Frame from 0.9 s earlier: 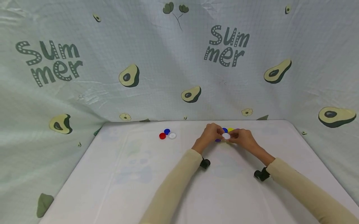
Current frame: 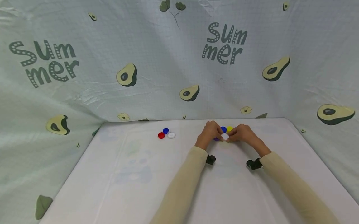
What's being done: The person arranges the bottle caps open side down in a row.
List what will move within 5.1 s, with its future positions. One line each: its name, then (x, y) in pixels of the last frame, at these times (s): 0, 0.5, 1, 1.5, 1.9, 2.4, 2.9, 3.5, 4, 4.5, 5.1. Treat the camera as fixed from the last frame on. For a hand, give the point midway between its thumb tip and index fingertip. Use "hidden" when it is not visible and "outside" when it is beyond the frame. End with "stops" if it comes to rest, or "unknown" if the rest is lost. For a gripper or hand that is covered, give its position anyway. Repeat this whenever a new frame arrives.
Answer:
left hand: (220, 137) (220, 137) (210, 133) (169, 130) (166, 134) (168, 134) (167, 135) (168, 135) (169, 132) (172, 131) (174, 133)
right hand: (225, 138) (225, 138) (226, 137) (194, 137) (175, 134) (172, 134) (170, 135) (171, 135) (172, 133) (175, 131) (177, 133)

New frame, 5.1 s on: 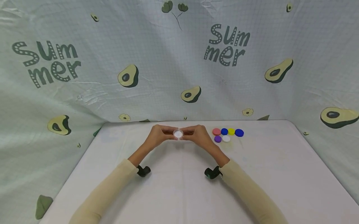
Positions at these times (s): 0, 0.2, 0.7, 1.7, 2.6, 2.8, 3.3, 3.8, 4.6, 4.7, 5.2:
white bottle cap: (178, 134) (180, 135) (185, 138) (203, 138) (217, 134) (221, 134) (227, 131) (231, 129) (237, 127) stops
left hand: (175, 134) (177, 135) (182, 138) (200, 138) (212, 132) (215, 132) (221, 131) (227, 129) (233, 127) (233, 127) (233, 130)
right hand: (178, 134) (180, 136) (184, 138) (204, 138) (218, 136) (220, 136) (227, 133) (231, 131) (237, 130) stops

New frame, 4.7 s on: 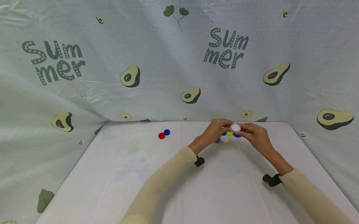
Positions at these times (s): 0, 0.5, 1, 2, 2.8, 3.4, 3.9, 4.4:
white bottle cap: (236, 128) (235, 130) (234, 133) (235, 137) (233, 139) stops
left hand: (231, 127) (231, 130) (229, 133) (232, 138) (228, 139) (227, 139) (193, 130) (164, 129)
right hand: (236, 130) (234, 132) (232, 135) (234, 139) (233, 140) (232, 140) (217, 136) (182, 133)

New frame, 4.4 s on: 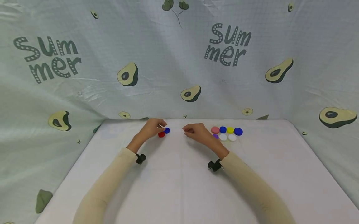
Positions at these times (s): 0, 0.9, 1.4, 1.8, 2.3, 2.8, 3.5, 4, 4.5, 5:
blue bottle cap: (167, 131) (167, 131) (167, 131) (167, 131) (168, 130) (174, 128) (181, 132) (187, 134) (194, 132) (202, 134)
left hand: (164, 128) (163, 131) (164, 132) (164, 132) (165, 132) (171, 129) (178, 133) (183, 134) (190, 132) (199, 134)
right hand: (182, 132) (169, 130) (167, 131) (167, 132) (167, 131) (174, 130) (181, 133) (185, 136) (193, 133) (202, 136)

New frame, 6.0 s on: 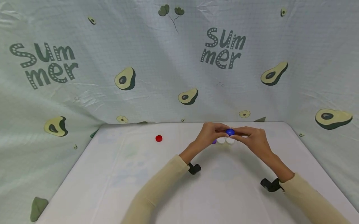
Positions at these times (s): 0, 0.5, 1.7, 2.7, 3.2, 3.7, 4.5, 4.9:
blue bottle cap: (230, 132) (238, 132) (240, 137) (241, 136) (240, 137) (239, 139) stops
left hand: (228, 132) (235, 132) (237, 137) (237, 137) (235, 138) (235, 139) (215, 134) (179, 138)
right hand: (230, 134) (237, 134) (239, 138) (240, 137) (239, 138) (238, 140) (230, 137) (201, 138)

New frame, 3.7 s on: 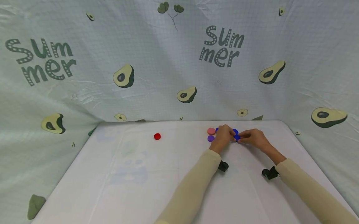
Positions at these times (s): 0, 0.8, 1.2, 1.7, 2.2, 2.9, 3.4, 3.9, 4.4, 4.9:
left hand: (233, 137) (213, 132) (177, 136) (152, 135) (149, 135) (153, 137) (154, 137) (156, 135) (159, 132) (159, 134)
right hand: (236, 138) (228, 135) (199, 136) (174, 138) (160, 136) (157, 137) (158, 137) (158, 136) (161, 133) (162, 134)

